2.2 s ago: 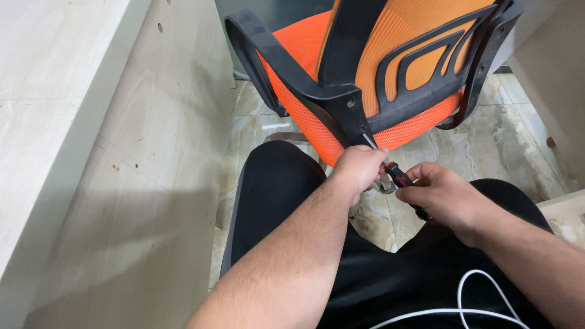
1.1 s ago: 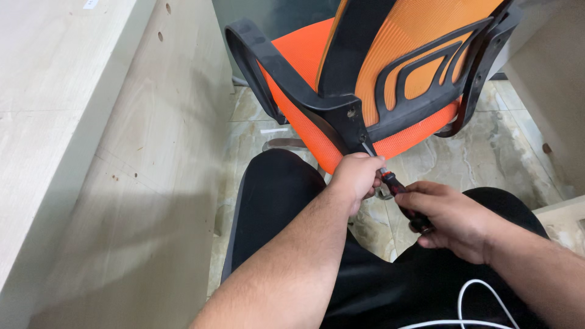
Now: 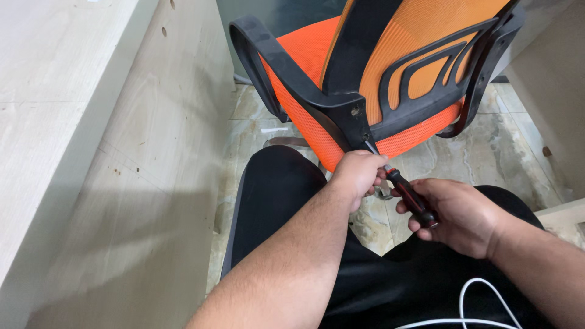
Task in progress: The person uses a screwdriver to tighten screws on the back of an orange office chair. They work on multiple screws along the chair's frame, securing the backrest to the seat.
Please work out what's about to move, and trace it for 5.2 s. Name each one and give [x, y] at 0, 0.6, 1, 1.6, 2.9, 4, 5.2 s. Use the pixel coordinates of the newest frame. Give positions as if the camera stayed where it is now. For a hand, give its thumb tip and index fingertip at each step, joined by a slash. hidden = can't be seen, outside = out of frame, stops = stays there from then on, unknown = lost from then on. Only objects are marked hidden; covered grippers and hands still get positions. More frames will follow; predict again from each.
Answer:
right hand: [412, 185]/[396, 194] [405, 194]/[404, 194] [409, 189]/[406, 192] [404, 194]/[404, 186] [409, 183]/[393, 193] [418, 181]/[395, 189] [418, 188]/[413, 191]

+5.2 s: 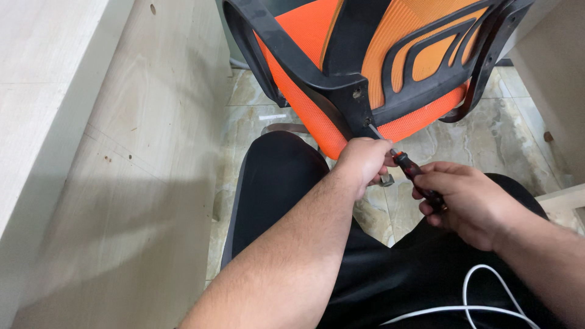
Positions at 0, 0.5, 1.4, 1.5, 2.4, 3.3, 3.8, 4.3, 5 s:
left hand: [391, 143]/[394, 154] [391, 142]/[397, 156] [391, 138]/[392, 150] [390, 142]/[392, 152] [386, 137]/[385, 148] [390, 136]/[387, 147] [386, 136]/[386, 149] [388, 138]/[387, 154] [383, 133]/[383, 146]
right hand: [422, 176]/[416, 179] [424, 171]/[412, 173] [431, 165]/[407, 177] [426, 169]/[415, 177] [418, 169]/[402, 181] [408, 176]/[404, 183] [410, 176]/[406, 181] [410, 180]/[406, 180] [422, 166]/[394, 180]

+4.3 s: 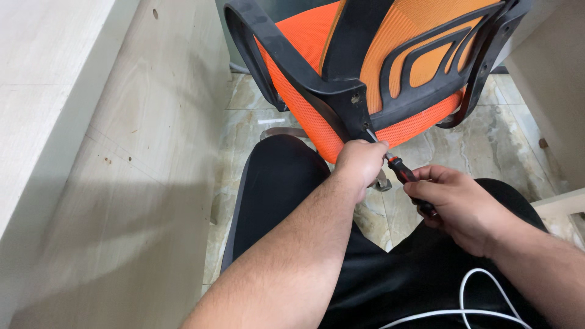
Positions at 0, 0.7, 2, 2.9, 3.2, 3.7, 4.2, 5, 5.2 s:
right hand: [407, 184]/[404, 184] [419, 171]/[391, 184] [423, 177]/[413, 183] [421, 176]/[405, 182] [414, 186]/[424, 175] [414, 182]/[412, 170] [423, 176]/[413, 176] [419, 177]/[409, 180] [419, 176]/[403, 183]

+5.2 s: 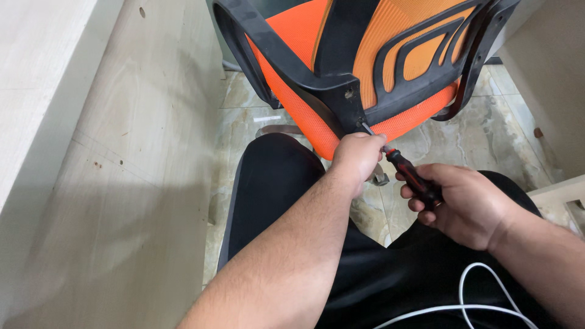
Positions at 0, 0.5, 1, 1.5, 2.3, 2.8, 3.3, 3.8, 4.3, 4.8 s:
right hand: [416, 172]/[400, 179] [421, 168]/[402, 177] [422, 168]/[403, 176] [423, 166]/[402, 176] [410, 179]/[412, 172] [412, 180]/[412, 168] [434, 161]/[415, 166] [412, 171]/[415, 164] [420, 164]/[412, 166] [427, 155]/[410, 163]

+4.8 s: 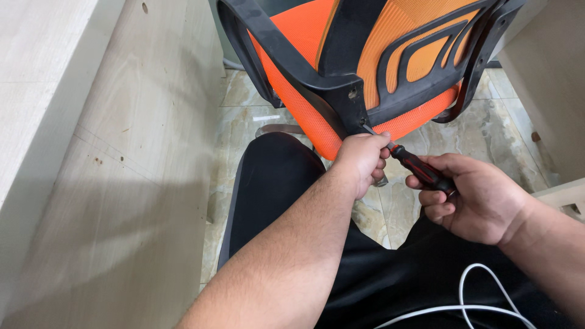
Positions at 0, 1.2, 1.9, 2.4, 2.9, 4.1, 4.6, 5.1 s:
left hand: [387, 133]/[390, 145] [389, 134]/[388, 148] [400, 137]/[391, 155] [399, 141]/[393, 156] [398, 144]/[396, 154] [401, 141]/[393, 158] stops
right hand: [430, 157]/[413, 165] [430, 164]/[414, 171] [422, 174]/[421, 159] [423, 166]/[417, 163] [428, 164]/[418, 167] [419, 178]/[420, 163] [413, 178]/[416, 162] [419, 170]/[418, 161]

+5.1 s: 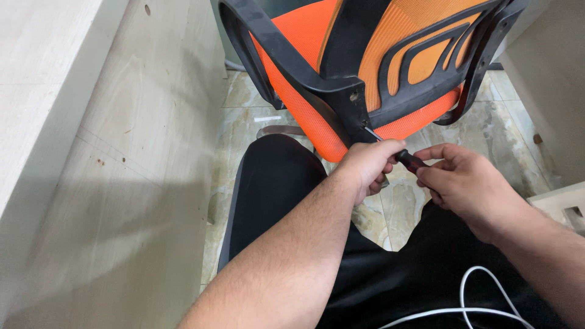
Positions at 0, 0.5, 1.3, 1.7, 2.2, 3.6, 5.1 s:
red and black screwdriver: [405, 158] [402, 160] [407, 151] [384, 147] [430, 150] [432, 115] [420, 118]
orange and black office chair: [376, 65] [376, 65] [376, 65] [364, 66] [358, 76] [353, 72] [351, 81]
left hand: [400, 144]/[393, 162] [399, 141]/[392, 159] [390, 161]/[387, 134] [361, 139]/[359, 132] [370, 144]/[358, 127] [416, 137]/[411, 124] [415, 165]/[392, 144]
right hand: [417, 171]/[415, 163] [418, 167]/[413, 167] [423, 167]/[406, 158] [400, 162]/[385, 154] [443, 166]/[434, 161] [427, 141]/[426, 141] [418, 141]/[423, 140]

